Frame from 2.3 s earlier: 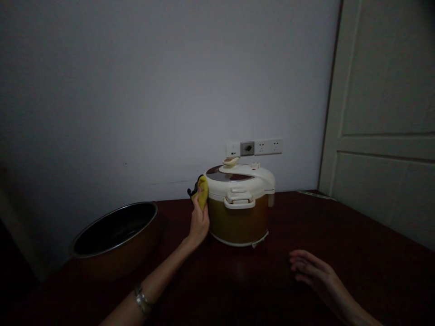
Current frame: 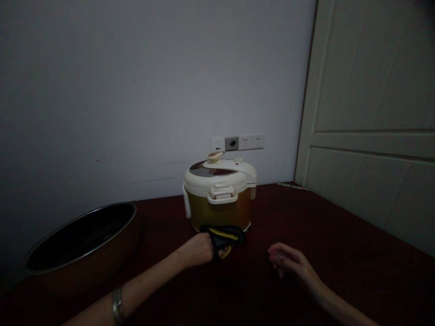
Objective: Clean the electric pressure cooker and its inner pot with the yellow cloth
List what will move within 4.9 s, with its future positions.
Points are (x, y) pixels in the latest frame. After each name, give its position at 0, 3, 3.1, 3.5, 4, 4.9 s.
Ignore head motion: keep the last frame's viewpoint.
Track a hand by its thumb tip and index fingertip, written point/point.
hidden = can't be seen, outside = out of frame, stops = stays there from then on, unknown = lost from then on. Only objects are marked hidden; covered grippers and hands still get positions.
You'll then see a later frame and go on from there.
yellow and gray cloth: (224, 240) (189, 254) (186, 241) (197, 246) (233, 254) (237, 256)
left hand: (222, 249)/(227, 245) (184, 205)/(179, 195) (190, 204)/(177, 191) (198, 205)/(179, 190) (197, 204)/(184, 189) (197, 206)/(189, 193)
right hand: (275, 257)/(268, 254) (194, 266)/(185, 254) (187, 250)/(186, 241) (198, 255)/(196, 248) (237, 261)/(227, 250) (237, 253)/(232, 251)

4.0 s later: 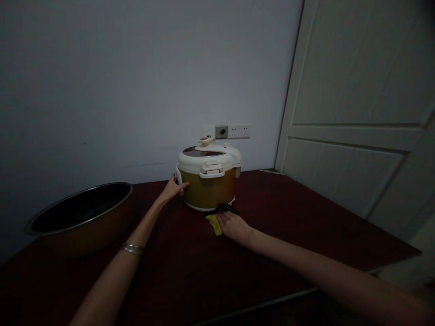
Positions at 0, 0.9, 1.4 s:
yellow and gray cloth: (219, 220) (222, 220) (249, 233)
left hand: (189, 182)/(177, 171) (189, 183)/(182, 173) (169, 170)/(176, 173)
right hand: (222, 225)/(214, 218) (222, 217)/(218, 217) (247, 227)/(247, 229)

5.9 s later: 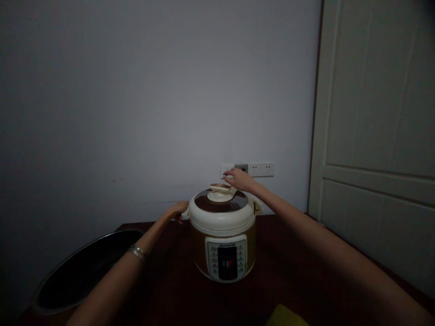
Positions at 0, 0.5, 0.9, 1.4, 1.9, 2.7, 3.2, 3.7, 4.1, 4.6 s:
white hinged cooker lid: (222, 206) (222, 207) (221, 207) (221, 205) (227, 187) (261, 176) (283, 169) (287, 170) stops
right hand: (225, 178)/(225, 176) (209, 191)/(208, 186) (210, 190)/(208, 186) (210, 189)/(208, 187) (224, 168)/(221, 167) unknown

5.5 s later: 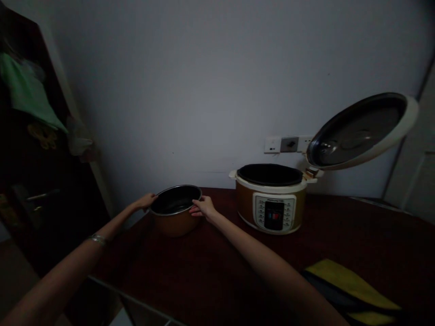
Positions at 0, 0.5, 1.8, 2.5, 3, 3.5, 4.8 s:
yellow and gray cloth: (349, 292) (349, 292) (349, 292) (349, 292) (349, 292) (358, 285) (245, 261)
orange inner pot with black lining: (177, 210) (182, 224) (283, 278) (285, 278) (286, 280) (284, 278) (281, 274)
left hand: (160, 198)/(157, 204) (159, 199)/(153, 205) (236, 238)/(221, 243) (240, 241)/(230, 250) (239, 242)/(233, 248) (238, 241)/(234, 245) (248, 215)/(249, 219)
right hand: (193, 201)/(193, 198) (212, 210)/(213, 209) (339, 264)/(324, 243) (341, 268)/(328, 247) (350, 262)/(334, 251) outside/(352, 298) (265, 276)/(253, 284)

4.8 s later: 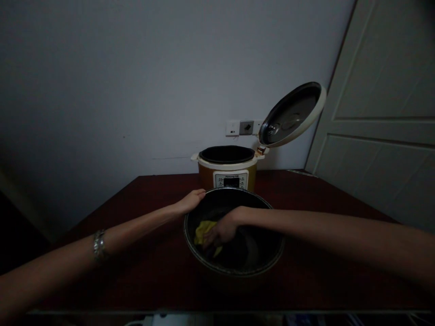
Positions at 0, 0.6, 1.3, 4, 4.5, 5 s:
yellow and gray cloth: (207, 236) (229, 258) hidden (236, 209) (266, 243) (263, 231)
right hand: (222, 244)/(210, 255) (248, 257)/(241, 278) unknown

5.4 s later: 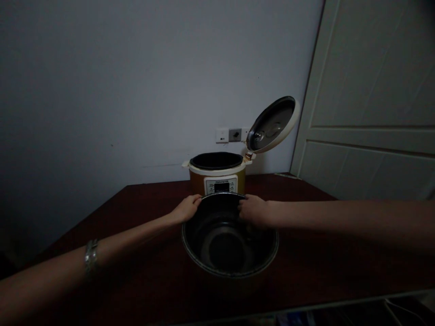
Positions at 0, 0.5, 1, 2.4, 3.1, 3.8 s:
yellow and gray cloth: (249, 224) (255, 245) hidden (207, 255) (229, 264) (203, 250)
left hand: (203, 199)/(206, 204) (203, 199)/(206, 205) (203, 199)/(204, 206) (203, 200)/(203, 207) (227, 260)/(223, 273) (208, 243)/(194, 251)
right hand: (253, 226)/(251, 224) (254, 239)/(254, 237) unknown

